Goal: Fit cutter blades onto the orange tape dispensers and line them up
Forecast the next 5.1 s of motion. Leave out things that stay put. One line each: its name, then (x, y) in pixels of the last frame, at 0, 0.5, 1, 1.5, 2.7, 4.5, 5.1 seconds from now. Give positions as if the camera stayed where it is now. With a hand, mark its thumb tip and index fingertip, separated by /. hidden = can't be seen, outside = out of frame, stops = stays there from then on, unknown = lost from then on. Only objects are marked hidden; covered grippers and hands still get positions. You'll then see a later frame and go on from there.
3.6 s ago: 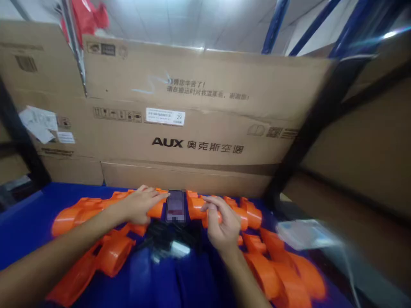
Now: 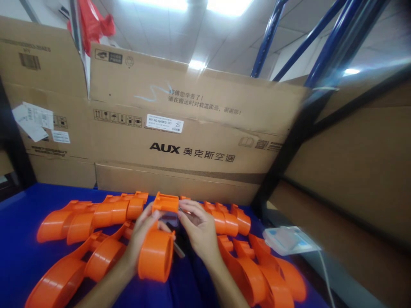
orange tape dispenser: (157, 243) (157, 246) (159, 248) (156, 250) (157, 243) hidden (162, 252)
metal cutter blade: (183, 210) (186, 206) (187, 202) (187, 204) (177, 200) hidden (167, 202)
left hand: (160, 210)/(165, 207) (161, 211)/(168, 211) (161, 210)/(164, 212) (161, 208)/(163, 216) (160, 205)/(160, 214) unknown
right hand: (180, 211)/(180, 206) (180, 208)/(181, 205) (190, 204)/(188, 204) (189, 206)/(187, 207) (189, 205)/(186, 204) (179, 216)/(177, 207) (183, 216)/(179, 207)

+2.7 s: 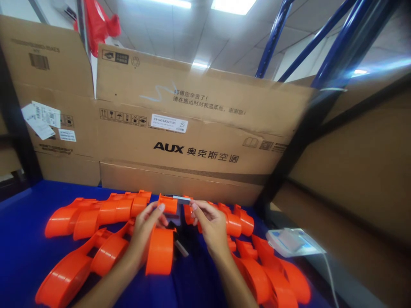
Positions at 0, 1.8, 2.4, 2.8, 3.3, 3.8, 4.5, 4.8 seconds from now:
orange tape dispenser: (161, 241) hidden (167, 251) (170, 256) (165, 252) (163, 251) (163, 257) (161, 258)
metal cutter blade: (182, 199) hidden (172, 202) (175, 204) (173, 202) stops
right hand: (193, 204)/(190, 204) (182, 216)/(180, 207) (188, 215)/(183, 207) (186, 216)/(180, 209) (197, 210)/(191, 208) (207, 248)/(201, 246) (204, 222)/(204, 224) (195, 216)/(197, 221)

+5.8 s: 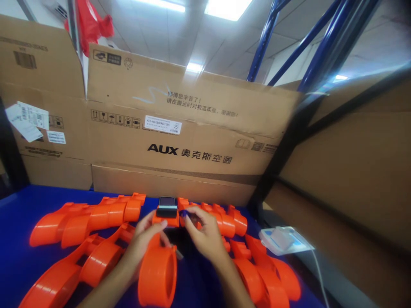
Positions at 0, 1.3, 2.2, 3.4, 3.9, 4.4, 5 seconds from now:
orange tape dispenser: (159, 264) (162, 264) (162, 264) (157, 266) (165, 271) (161, 280) (151, 256)
small blue plastic piece: (184, 215) (173, 224) (175, 224) (172, 226) (178, 224) (169, 224) (147, 206)
left hand: (168, 220)/(168, 214) (168, 219)/(167, 213) (170, 219)/(169, 214) (168, 218)/(168, 215) (180, 236)/(180, 211) (174, 228)/(178, 212) (147, 208)/(165, 208)
right hand: (184, 215)/(182, 215) (181, 220)/(184, 228) (180, 225)/(185, 233) (191, 217)/(191, 221) (183, 218)/(181, 209) (177, 217)/(176, 213) (193, 263)/(185, 260)

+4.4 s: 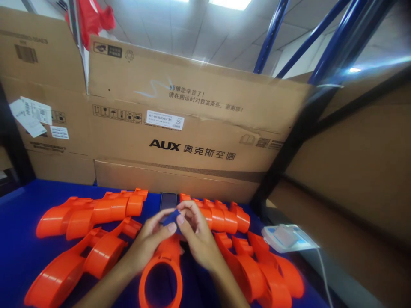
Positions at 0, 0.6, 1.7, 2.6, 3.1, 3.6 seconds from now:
orange tape dispenser: (162, 272) (153, 249) (169, 255) (179, 232) (177, 229) (157, 211)
small blue plastic piece: (171, 218) (149, 200) hidden hidden hidden hidden
left hand: (176, 222)/(180, 207) (149, 202)/(167, 203) (162, 209)/(174, 207) (166, 213)/(164, 199) (162, 213)/(158, 194) (161, 216)/(159, 194)
right hand: (179, 212)/(178, 208) (195, 257)/(187, 254) (187, 208)/(183, 209) (183, 215)/(184, 202) (183, 218)/(183, 202) (176, 231)/(182, 202)

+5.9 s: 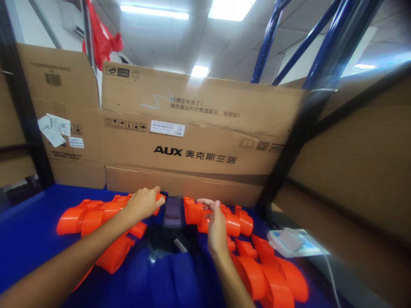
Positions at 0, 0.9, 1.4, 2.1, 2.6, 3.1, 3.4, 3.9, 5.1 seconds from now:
orange tape dispenser: hidden hidden (144, 205) (166, 207) (179, 245) (158, 231) (155, 235) (159, 239) (162, 244)
left hand: (162, 196)/(159, 193) (168, 203)/(160, 199) (143, 211)/(153, 192) (161, 222)/(181, 198) (181, 220)/(179, 201) (162, 202)/(163, 204) (160, 207)/(160, 209) (162, 209)/(164, 217) (165, 208)/(164, 219)
right hand: (219, 201)/(199, 201) (212, 201)/(198, 203) (209, 201)/(197, 203) (196, 204)/(190, 199) (193, 205)/(188, 208) (181, 242)/(184, 238) (185, 246)/(184, 245) (189, 211)/(189, 215) (189, 208)/(190, 206)

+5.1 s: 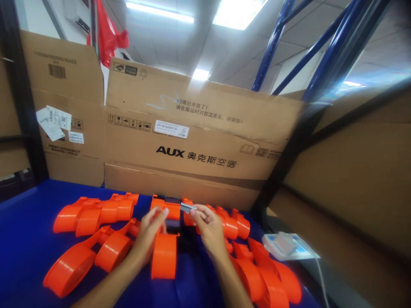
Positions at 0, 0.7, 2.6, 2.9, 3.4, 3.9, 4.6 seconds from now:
orange tape dispenser: (165, 246) (167, 251) hidden (163, 251) (171, 263) (171, 265) (163, 247)
metal cutter blade: (188, 207) (184, 207) hidden (170, 203) (173, 209) (175, 211) (168, 200)
black roller: hidden hidden (180, 238) (189, 216) (182, 216) (181, 218) (166, 205)
right hand: (191, 210)/(191, 207) (189, 211)/(190, 207) (186, 237)/(187, 237) (191, 216)/(190, 219) (186, 219)/(185, 210) (184, 222)/(181, 215) (205, 231)/(202, 233)

